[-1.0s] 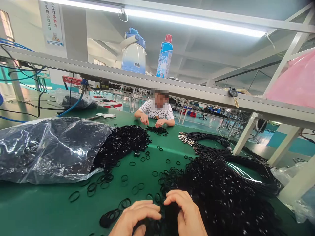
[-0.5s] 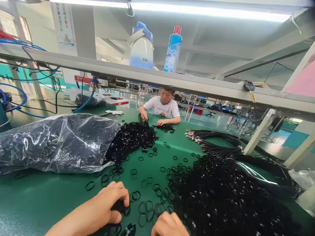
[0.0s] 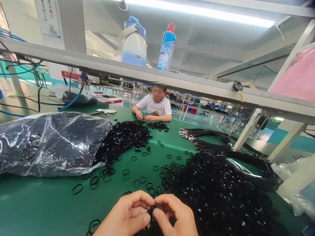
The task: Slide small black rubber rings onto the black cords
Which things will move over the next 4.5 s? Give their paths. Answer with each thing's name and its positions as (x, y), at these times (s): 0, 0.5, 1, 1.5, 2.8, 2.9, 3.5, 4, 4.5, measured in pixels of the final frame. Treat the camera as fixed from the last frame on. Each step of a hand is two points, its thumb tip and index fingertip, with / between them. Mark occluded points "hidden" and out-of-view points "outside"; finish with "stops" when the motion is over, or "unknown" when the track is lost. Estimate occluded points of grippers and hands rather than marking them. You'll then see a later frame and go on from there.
small clump of black rubber rings: hidden hidden hidden hidden (139, 217) (149, 217) (159, 203) (159, 207) (154, 210)
left hand: (154, 215)/(154, 206) (157, 209)/(156, 208) (151, 194)/(151, 209) (158, 200)/(154, 212) (135, 225)/(138, 223) (146, 212)/(145, 218) (141, 186)/(142, 195) (147, 193)/(145, 204) (155, 202)/(152, 212)
right hand: (155, 213)/(152, 205) (154, 215)/(152, 206) (155, 209)/(154, 200) (157, 214)/(155, 206) (150, 226)/(144, 217) (147, 224)/(145, 211) (160, 207)/(161, 202) (157, 214)/(158, 205) (159, 216)/(156, 207)

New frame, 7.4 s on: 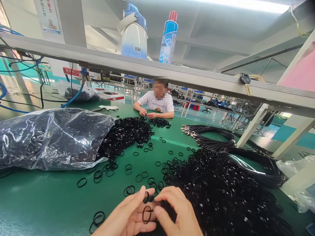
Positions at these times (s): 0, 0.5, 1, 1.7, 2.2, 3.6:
right hand: (159, 210)/(154, 208) (181, 179)/(176, 178) (172, 183)/(169, 182) (150, 216)/(155, 216) (155, 210)/(156, 205) (159, 206)/(159, 215)

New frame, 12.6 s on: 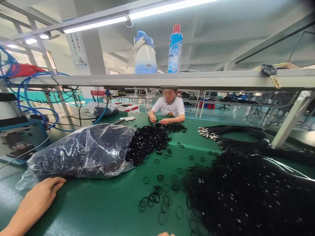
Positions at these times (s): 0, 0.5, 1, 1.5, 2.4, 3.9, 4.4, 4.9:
black rubber ring: hidden hidden (179, 180) (182, 183) (171, 166) hidden hidden hidden
small bunch of black rubber rings: hidden hidden hidden hidden hidden hidden (163, 150) (169, 164)
left hand: (62, 182)/(64, 185) (149, 186)/(152, 177) (182, 180)/(183, 182) (185, 182)/(182, 180) (179, 168)/(175, 167) (184, 190)/(188, 190) (166, 150)/(166, 151) (173, 158)/(171, 163)

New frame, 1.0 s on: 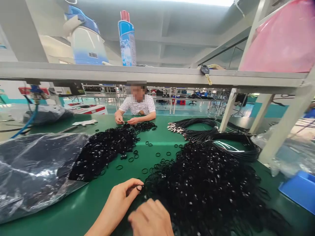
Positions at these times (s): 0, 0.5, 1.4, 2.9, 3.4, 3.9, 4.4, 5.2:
black rubber ring: (139, 187) (142, 190) (125, 176) hidden hidden hidden hidden hidden
small bunch of black rubber rings: hidden hidden hidden hidden (125, 158) (129, 172) (125, 215) (129, 214)
left hand: (142, 187)/(144, 188) (144, 188)/(142, 186) (132, 176)/(130, 175) (145, 197)/(150, 195) (129, 156)/(129, 157) (133, 165)/(133, 170) (127, 202)/(135, 201) (130, 201)/(128, 215)
right hand: (143, 211)/(136, 222) (157, 190)/(150, 192) (153, 194)/(147, 188) unknown

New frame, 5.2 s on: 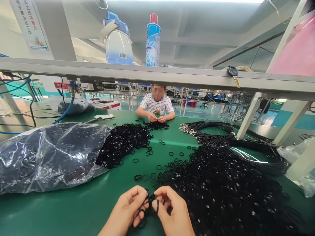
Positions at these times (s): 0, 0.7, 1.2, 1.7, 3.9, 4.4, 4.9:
handful of black rubber rings: hidden hidden hidden hidden hidden (144, 145) (131, 168)
left hand: (151, 190)/(148, 203) (144, 194)/(148, 192) (142, 200)/(150, 199) unknown
right hand: (156, 202)/(154, 197) (160, 210)/(148, 209) (162, 200)/(155, 200) unknown

